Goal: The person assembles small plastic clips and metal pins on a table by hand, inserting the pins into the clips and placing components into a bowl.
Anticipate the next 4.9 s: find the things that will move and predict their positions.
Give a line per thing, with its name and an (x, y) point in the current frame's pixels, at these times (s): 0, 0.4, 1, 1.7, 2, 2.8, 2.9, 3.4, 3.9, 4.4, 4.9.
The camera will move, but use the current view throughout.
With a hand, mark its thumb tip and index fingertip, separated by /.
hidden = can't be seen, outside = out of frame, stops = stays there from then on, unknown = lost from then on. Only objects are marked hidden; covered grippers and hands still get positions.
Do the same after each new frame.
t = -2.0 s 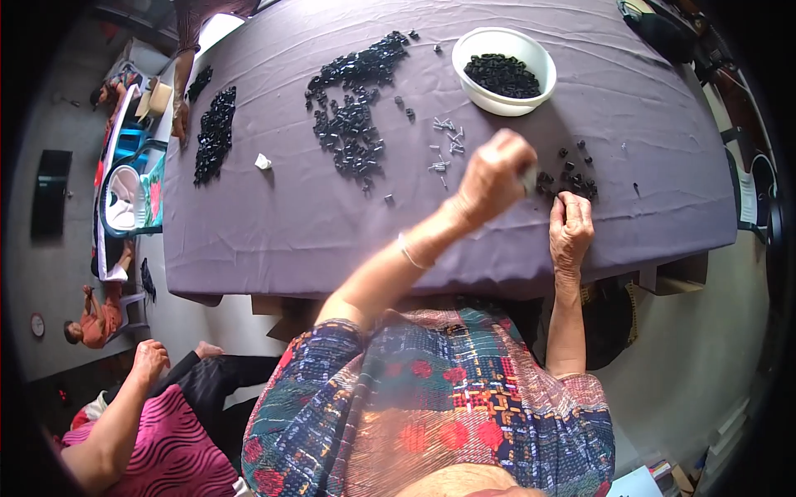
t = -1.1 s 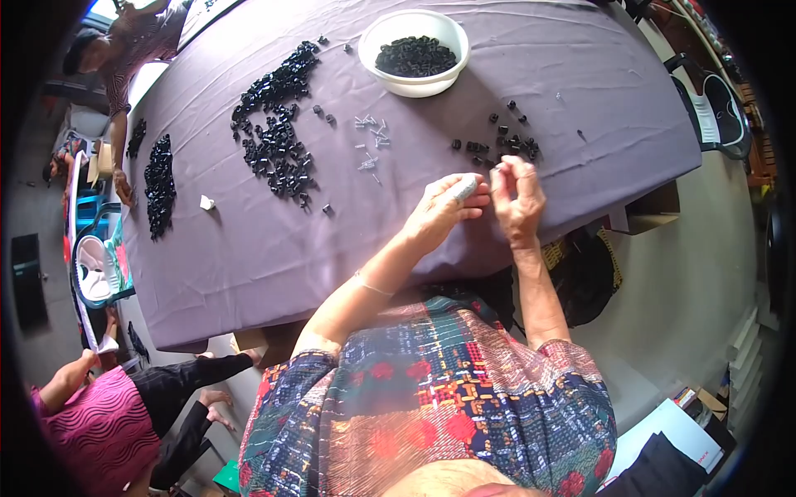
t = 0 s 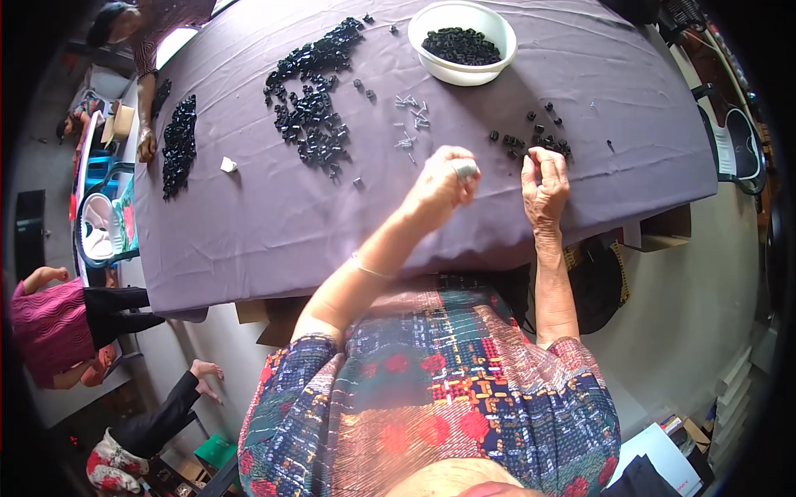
small black plastic clip: hidden hidden (512, 150) (481, 153) (466, 154) hidden hidden hidden hidden hidden hidden
left hand: (468, 160)/(470, 157) (444, 35)/(440, 23) (501, 151)/(507, 140) (477, 187)/(479, 176) (471, 154)/(471, 146) (471, 193)/(475, 182) (469, 212)/(476, 200) (467, 231)/(470, 220) (460, 234)/(465, 222) (462, 240)/(470, 224) (465, 245)/(470, 232)
right hand: (526, 161)/(530, 152) (516, 166)/(521, 151) (514, 167)/(521, 152) (520, 167)/(521, 155) (522, 167)/(522, 156) (526, 168)/(526, 161) (531, 165)/(533, 158) (534, 162)/(536, 157) (503, 169)/(506, 154) (520, 156)/(521, 143) (500, 31)/(499, 25)

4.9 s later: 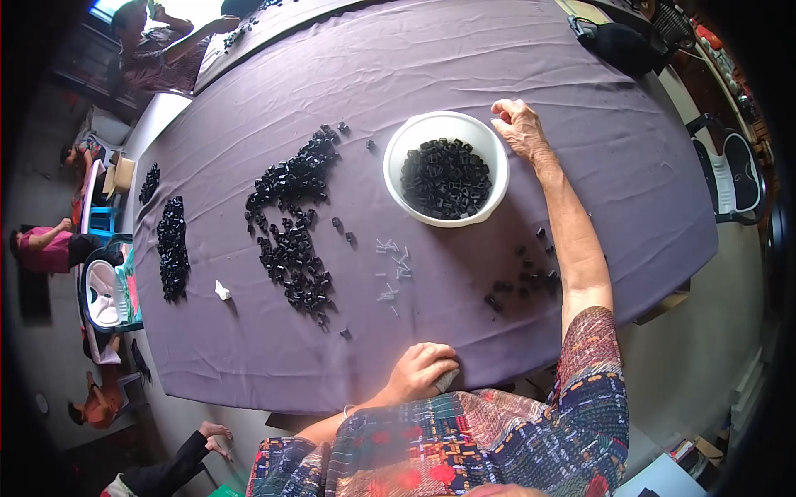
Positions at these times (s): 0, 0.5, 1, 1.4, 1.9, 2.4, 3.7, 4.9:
white plastic bowl of black clips: (445, 168) (445, 168) (445, 168) (465, 152) (570, 163) (450, 155) (436, 168) (436, 168)
left hand: (449, 372)/(453, 364) (457, 365)/(456, 360) (455, 363)/(458, 357) (457, 360)/(460, 354) (456, 359)/(459, 354) (463, 358)/(463, 354) (454, 359)/(457, 355) (455, 359)/(458, 355)
right hand: (493, 120)/(492, 111) (525, 149)/(527, 147) (424, 256)/(424, 249) (499, 163)/(511, 163) (600, 189)/(599, 192) (498, 164)/(499, 166) (497, 289)/(497, 278) (517, 280)/(514, 263)

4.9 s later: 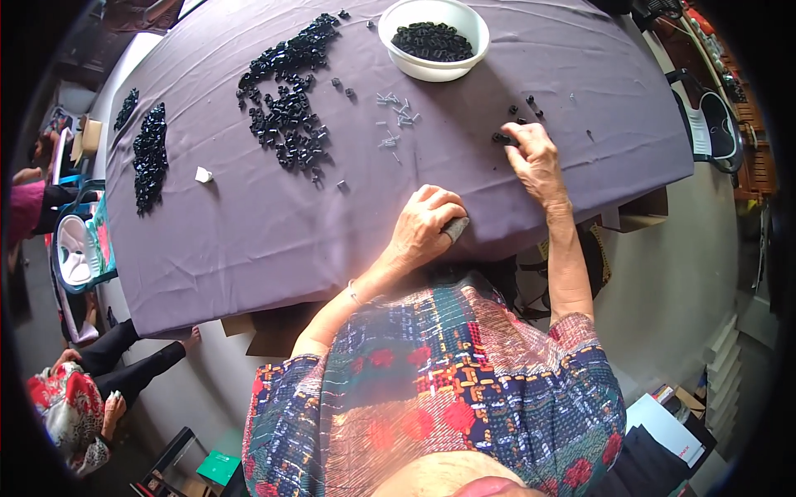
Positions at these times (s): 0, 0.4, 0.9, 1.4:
right hand: (510, 144)/(506, 126) (496, 141)/(495, 130) (507, 117)/(505, 107) (480, 22)/(475, 8)

